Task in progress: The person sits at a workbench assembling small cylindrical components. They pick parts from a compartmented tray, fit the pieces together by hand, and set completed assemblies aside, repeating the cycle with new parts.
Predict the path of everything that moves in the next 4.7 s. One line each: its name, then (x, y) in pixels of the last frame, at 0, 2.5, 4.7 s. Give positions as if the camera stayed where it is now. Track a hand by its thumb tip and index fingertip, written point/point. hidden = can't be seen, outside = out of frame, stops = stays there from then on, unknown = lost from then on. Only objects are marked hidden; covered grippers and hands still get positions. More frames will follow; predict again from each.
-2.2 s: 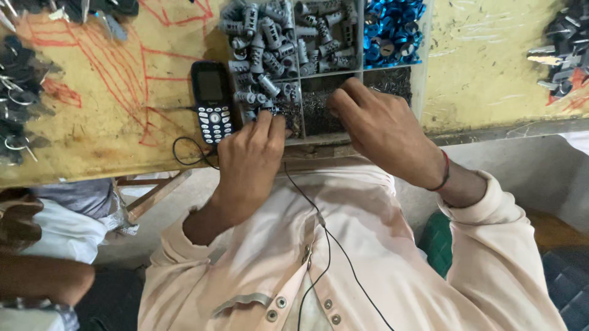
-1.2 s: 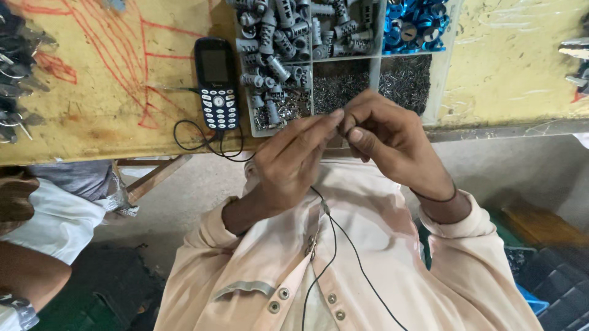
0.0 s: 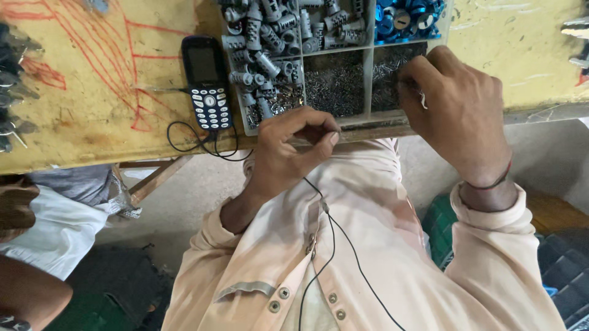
tiny metal lock shutter piece: (338, 132) (335, 128) (356, 141)
left hand: (336, 137)/(334, 130) (328, 129)/(332, 124) (347, 148)/(349, 135)
right hand: (400, 88)/(409, 85) (351, 4)/(362, 5) outside

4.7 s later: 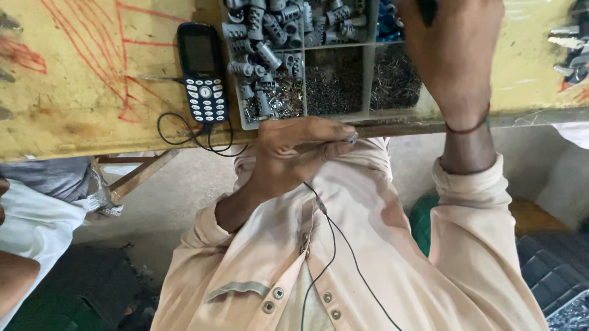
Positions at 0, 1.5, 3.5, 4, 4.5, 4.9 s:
left hand: (344, 146)/(346, 132) (344, 143)/(354, 128) (337, 135)/(346, 116) (338, 134)/(347, 115) (337, 137)/(345, 117) (339, 139)/(345, 118)
right hand: (422, 1)/(429, 1) (359, 132)/(358, 104) unknown

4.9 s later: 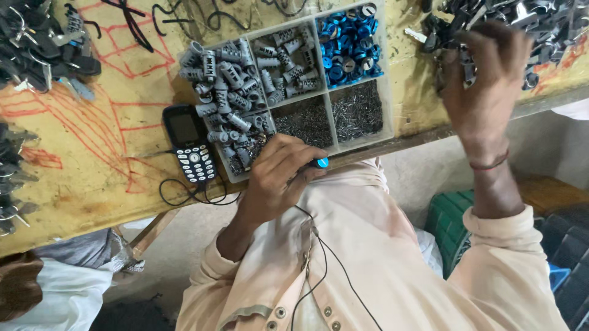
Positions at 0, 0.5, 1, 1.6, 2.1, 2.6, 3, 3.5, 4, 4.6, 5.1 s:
grey slotted lock cylinder: (311, 165) (312, 166) (316, 161) (355, 140) (388, 121) (406, 55) stops
blue lock cap: (322, 163) (323, 164) (327, 159) (328, 174) (398, 122) (408, 65) stops
pair of black-headed keys on a ring: hidden (497, 51) (443, 108) (350, 168) (408, 130) (413, 88) stops
tiny metal lock shutter piece: hidden hidden hidden hidden hidden hidden (272, 154) (316, 152) (316, 156) (311, 159) (326, 160)
left hand: (321, 171)/(320, 154) (318, 170)/(321, 154) (321, 166)/(323, 147) (318, 177)/(322, 160) (314, 174)/(303, 144) (259, 159)/(258, 157) (265, 159)/(258, 152) (309, 159)/(311, 143) (309, 162)/(310, 153) (309, 162)/(310, 155) (319, 162)/(322, 153)
right hand: (456, 59)/(464, 37) (476, 62)/(488, 29) (440, 96)/(434, 93) (353, 162)/(346, 130) (397, 131)/(408, 85) (310, 136)/(312, 131) (320, 132)/(316, 123) (331, 147)/(316, 146) (321, 153)/(324, 148) (353, 121)/(362, 113) (327, 157)/(334, 150)

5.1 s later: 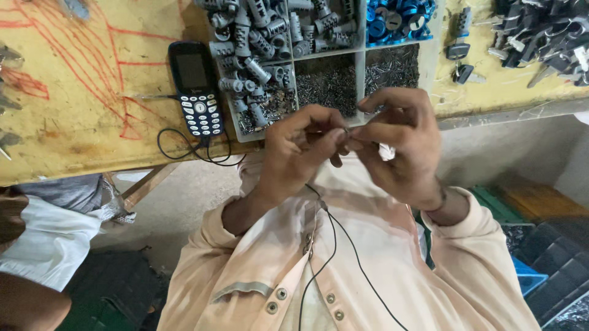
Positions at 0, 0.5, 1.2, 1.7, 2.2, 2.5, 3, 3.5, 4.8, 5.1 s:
grey slotted lock cylinder: hidden hidden hidden hidden hidden (346, 116) (350, 133) (367, 127) (344, 124) (341, 129)
tiny metal lock shutter piece: (347, 131) (341, 131) (339, 132) (323, 146) (324, 133) (333, 131) (343, 132) hidden hidden hidden
left hand: (338, 133)/(342, 124) (330, 134)/(336, 124) (328, 135)/(333, 127) (320, 152)/(324, 140) (317, 137)/(321, 133) (325, 137)/(332, 133) (338, 140)/(333, 137) (359, 143)/(353, 122) (334, 140)/(338, 129) (337, 145)/(337, 134)
right hand: (350, 128)/(361, 120) (347, 134)/(352, 125) (346, 135)/(351, 125) (327, 148)/(331, 138) outside (354, 126)/(352, 98) (357, 126)/(339, 111) (357, 128)/(358, 102) (362, 131)/(358, 112) (364, 134)/(355, 117)

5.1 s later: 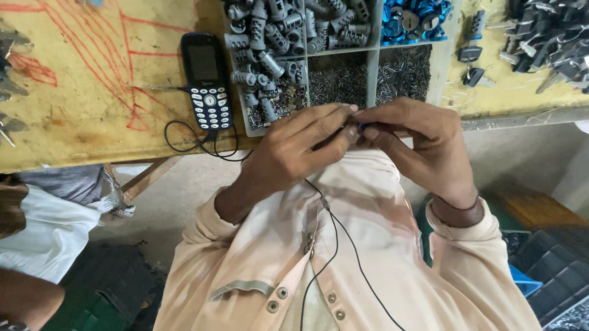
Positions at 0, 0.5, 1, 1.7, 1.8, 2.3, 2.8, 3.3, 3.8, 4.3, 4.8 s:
grey slotted lock cylinder: (478, 23) (478, 23) (478, 23) (391, 35) (326, 97) (332, 105) (350, 133) hidden hidden hidden hidden
blue lock cap: (475, 37) (475, 37) (475, 37) (394, 52) (342, 98) (345, 114) (356, 141) hidden hidden hidden hidden
pair of black-headed keys on a ring: (471, 65) (471, 65) (471, 65) (401, 94) (377, 110) (371, 138) (382, 154) hidden hidden hidden hidden
grey slotted lock cylinder: (350, 129) hidden hidden hidden hidden hidden (385, 181) hidden hidden hidden hidden
blue lock cap: (364, 127) (347, 137) (344, 140) (356, 135) (343, 134) (352, 147) (384, 168) hidden hidden hidden hidden
tiny metal lock shutter piece: hidden hidden hidden hidden hidden hidden hidden hidden (291, 109) (309, 113) (346, 117)
left hand: (345, 144)/(346, 133) (344, 154)/(344, 139) (346, 142)/(343, 123) (345, 134)/(350, 116) (327, 135)/(334, 117) (349, 158)/(342, 143) (348, 165)/(345, 161) (286, 112)/(281, 117) (287, 113)/(278, 106) (310, 120)/(311, 96) (338, 120)/(339, 108)
right hand: (372, 134)/(364, 117) (355, 140)/(361, 98) (482, 77)/(507, 57) (389, 120)/(439, 100) (369, 119)/(420, 102) (364, 144)/(400, 135) (377, 191)/(368, 133) (345, 103)/(349, 93) (343, 102)/(348, 93) (357, 101)/(359, 96) (356, 122)/(351, 122)

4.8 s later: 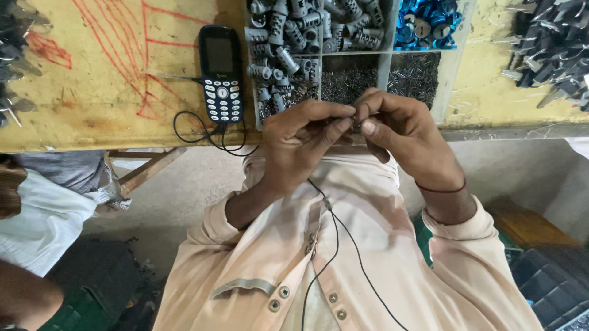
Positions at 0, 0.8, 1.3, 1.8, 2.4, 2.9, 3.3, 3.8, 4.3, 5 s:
tiny metal lock shutter piece: (354, 120) (351, 139) (356, 149) (354, 150) (353, 144) (358, 141) (361, 141) (351, 152) (355, 155) (352, 141)
left hand: (346, 122)/(348, 110) (341, 141)/(346, 129) (343, 153)/(351, 142) (346, 151)/(350, 140) (343, 149)/(345, 137) (350, 144)/(352, 133) (351, 144)/(355, 132) (342, 156)/(346, 149) (346, 158)/(349, 153) (346, 147)/(343, 144)
right hand: (364, 125)/(358, 125) (358, 141)/(358, 140) (359, 146)/(362, 136) (360, 148)/(360, 142) (361, 140)/(361, 124) (400, 113)/(407, 106) (368, 148)/(378, 137) (363, 144)/(364, 122) unknown

